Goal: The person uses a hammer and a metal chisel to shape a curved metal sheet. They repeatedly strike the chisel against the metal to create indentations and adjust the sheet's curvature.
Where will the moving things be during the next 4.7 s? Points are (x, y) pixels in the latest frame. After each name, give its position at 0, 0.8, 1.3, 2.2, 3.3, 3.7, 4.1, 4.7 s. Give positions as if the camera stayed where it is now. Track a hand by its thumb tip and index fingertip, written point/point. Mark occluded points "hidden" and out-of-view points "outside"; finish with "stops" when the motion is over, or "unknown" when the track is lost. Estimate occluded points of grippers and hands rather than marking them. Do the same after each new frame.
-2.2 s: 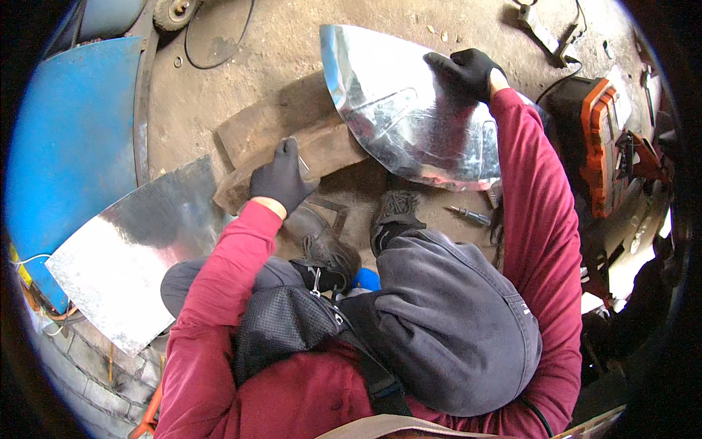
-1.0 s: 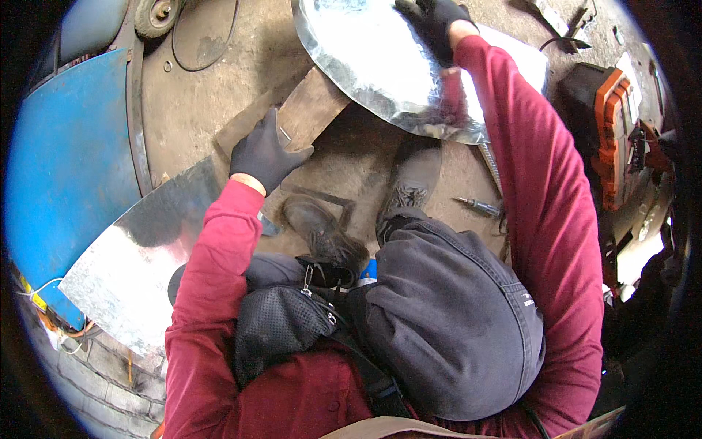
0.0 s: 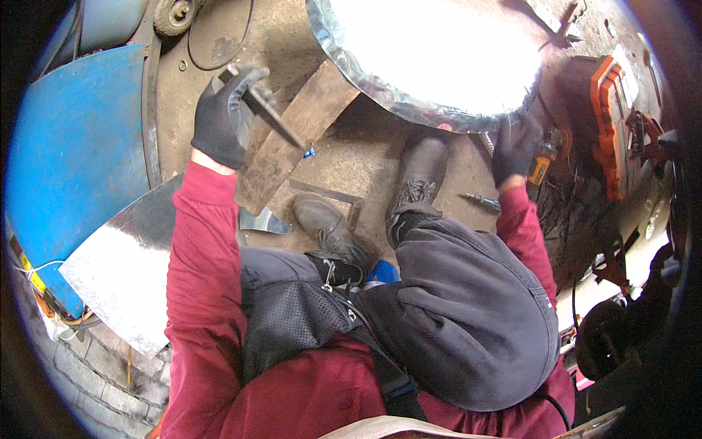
flat wide metal chisel: (261, 106) (294, 135) (321, 51) (351, 34) (355, 44) (344, 28) (304, 36) (308, 26)
metal-handled hammer: (488, 148) (484, 195) (514, 162) (505, 91) (543, 97) (601, 125) (493, 103) (486, 123)
left hand: (241, 70)/(250, 66) (310, 127)/(307, 110) (323, 79)/(332, 64) (365, 57)/(348, 57) (379, 56)/(355, 60) (372, 57)/(356, 59) (322, 53)/(311, 56) (330, 38)/(319, 44)
right hand: (499, 119)/(516, 111) (481, 209)/(489, 204) (500, 184)/(498, 183) (499, 132)/(508, 73) (497, 130)/(500, 72) (532, 121)/(561, 61) (472, 128)/(479, 127) (464, 121)/(466, 121)

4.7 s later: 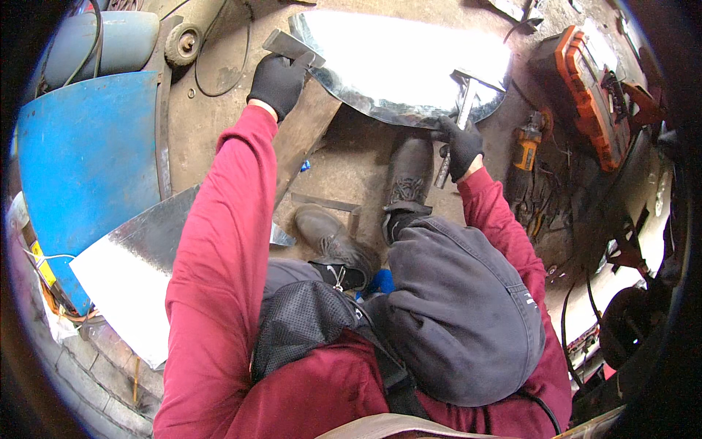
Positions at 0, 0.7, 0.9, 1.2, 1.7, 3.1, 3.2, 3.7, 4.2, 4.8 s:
semicircular shiny metal sheet with embossed grooves: (401, 68) (405, 69) (404, 70) (401, 70) (406, 69) (379, 69) stops
flat wide metal chisel: (294, 48) (292, 55) (291, 54) (295, 50) (301, 46) (304, 58) (302, 54) (310, 43) (322, 31) (297, 89)
metal-handled hammer: (463, 115) (469, 115) (469, 113) (462, 121) (467, 120) (362, 18) outside outside outside (485, 147)
left hand: (312, 56)/(305, 63) (308, 63)/(303, 67) (309, 63)/(303, 68) (313, 65)/(305, 66) (315, 62)/(304, 66) (319, 65)/(309, 73) (319, 61)/(309, 72) (322, 57)/(315, 58) (337, 49)/(321, 53) (307, 114)/(309, 110)
right hand: (444, 118)/(447, 118) (450, 117)/(454, 120) (450, 118)/(454, 121) (445, 124)/(449, 127) (447, 124)/(451, 126) (407, 67)/(388, 17) (406, 53)/(386, 5) (414, 44)/(386, 0) (408, 40)/outside (479, 176)/(486, 169)

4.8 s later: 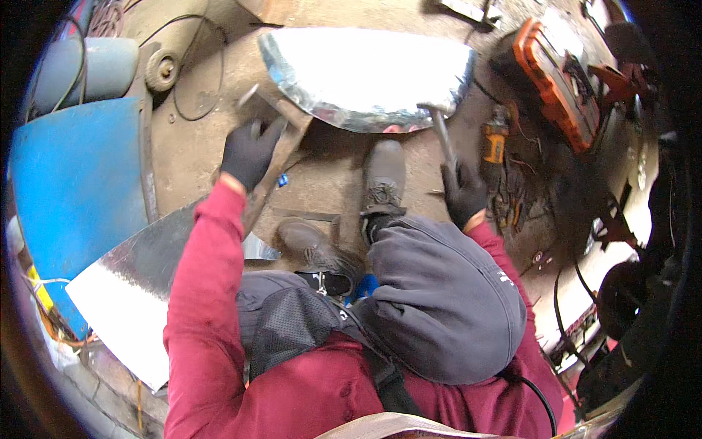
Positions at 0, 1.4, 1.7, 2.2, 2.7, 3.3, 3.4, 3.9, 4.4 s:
semicircular shiny metal sheet with embossed grooves: (371, 77) (334, 85) (318, 93) (321, 91) (317, 113) (305, 143) (307, 144) (314, 141) (318, 140)
long wooden block: (276, 154) (184, 150) (184, 158) stops
flat wide metal chisel: (263, 110) (309, 183) (309, 183) (309, 183) (309, 183) hidden hidden hidden hidden
metal-handled hammer: (444, 143) (416, 196) stops
left hand: (275, 132)/(277, 128) (184, 127)/(181, 120) (256, 152)/(230, 132) (269, 162)/(245, 143) (285, 165)/(286, 175) (271, 167)/(270, 156) (280, 170)/(280, 162) (287, 171)/(292, 167) (298, 192)/(294, 185)
right hand: (443, 171)/(448, 163) (379, 11)/(388, 7) (350, 76)/(338, 43) (419, 74)/(440, 48) (414, 119)/(420, 120) (363, 206)/(375, 212) (376, 194)/(387, 201) (382, 134)/(390, 134) (372, 133)/(379, 147)

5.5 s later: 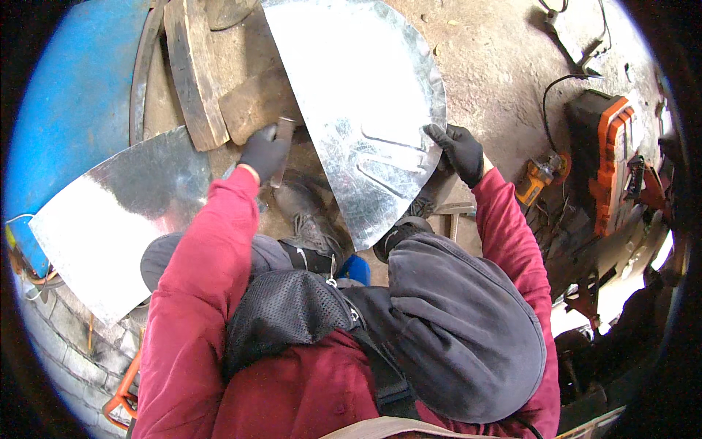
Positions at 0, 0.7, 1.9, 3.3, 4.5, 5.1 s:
semicircular shiny metal sheet with embossed grooves: (367, 110) (364, 122) (358, 104) (351, 106) (354, 105) (358, 106)
flat wide metal chisel: (282, 151) (293, 161) (293, 131) (294, 130) (295, 126) (296, 99)
metal-handled hammer: (454, 223) (454, 223) (453, 223) (444, 124) stops
left hand: (284, 142)/(283, 142) (315, 142)/(313, 143) (307, 130)/(304, 132) (307, 138)/(301, 139) (311, 134)/(300, 138) (313, 107)/(298, 110)
right hand: (429, 127)/(429, 144) (419, 150)/(423, 166) (447, 232)/(459, 232) (427, 114)/(427, 116) (423, 116)/(426, 122) (428, 124)/(428, 130)

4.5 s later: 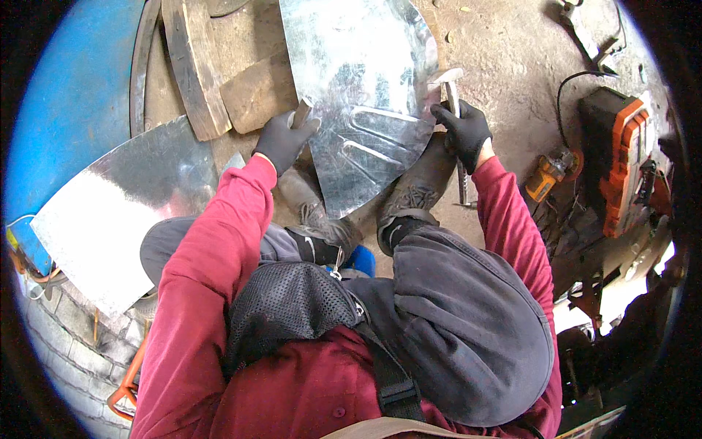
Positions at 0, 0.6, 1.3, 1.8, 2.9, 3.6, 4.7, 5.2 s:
semicircular shiny metal sheet with embossed grooves: (362, 93) (365, 94) (359, 87) (342, 97) stops
flat wide metal chisel: (301, 114) (301, 86) (289, 72) (314, 39) (339, 31) (366, 26) (326, 34) (343, 27)
metal-handled hammer: (455, 115) (458, 118) (464, 129) (491, 156) (495, 157) (336, 25) (431, 48) (398, 38)
left hand: (317, 122)/(306, 126) (319, 95)/(304, 98) (304, 54)/(304, 60) (328, 43)/(320, 37) (349, 40)/(342, 41) (368, 37)/(362, 29) (341, 45)/(335, 44) (351, 41)/(345, 41)
right hand: (435, 106)/(437, 112) (439, 115)/(439, 120) (450, 117)/(449, 125) (489, 167)/(487, 161) (490, 173)/(490, 161) (458, 86)/(433, 25) (489, 99)/(491, 49) (481, 90)/(476, 36)

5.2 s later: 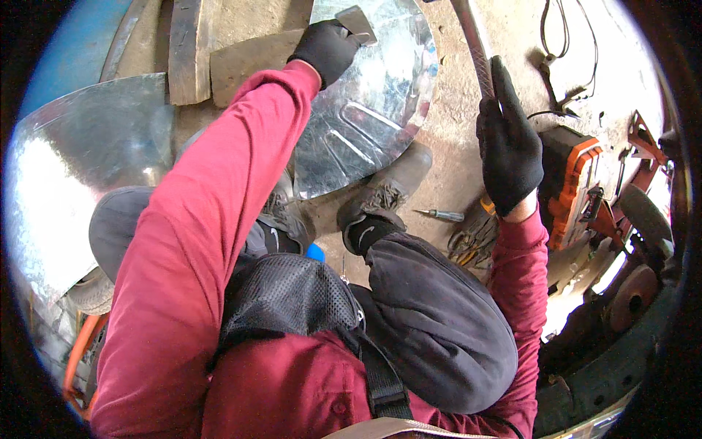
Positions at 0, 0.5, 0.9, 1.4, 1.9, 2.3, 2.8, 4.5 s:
semicircular shiny metal sheet with embossed grooves: (367, 93) (367, 93) (367, 93) (367, 93) (367, 93) (367, 93) (367, 93) (330, 94)
flat wide metal chisel: (356, 25) (394, 28) (360, 27) (386, 29) (398, 29) (373, 30) (385, 30) (250, 66)
metal-handled hammer: (476, 49) (635, 58) (482, 39) (451, 44) (591, 77) (521, 25) (469, 76) (422, 118)
left hand: (361, 40)/(352, 38) (380, 38)/(381, 32) (368, 33)/(360, 35) (380, 41)/(379, 34) (399, 40)/(389, 37) (385, 36)/(372, 37) (380, 38)/(388, 29) (264, 78)/(260, 76)
right hand: (486, 106)/(494, 65) (543, 128)/(551, 90) (490, 105)/(501, 59) (476, 114)/(472, 68) (493, 114)/(506, 72) (521, 98)/(542, 56) (460, 116)/(471, 115) (416, 147)/(416, 150)

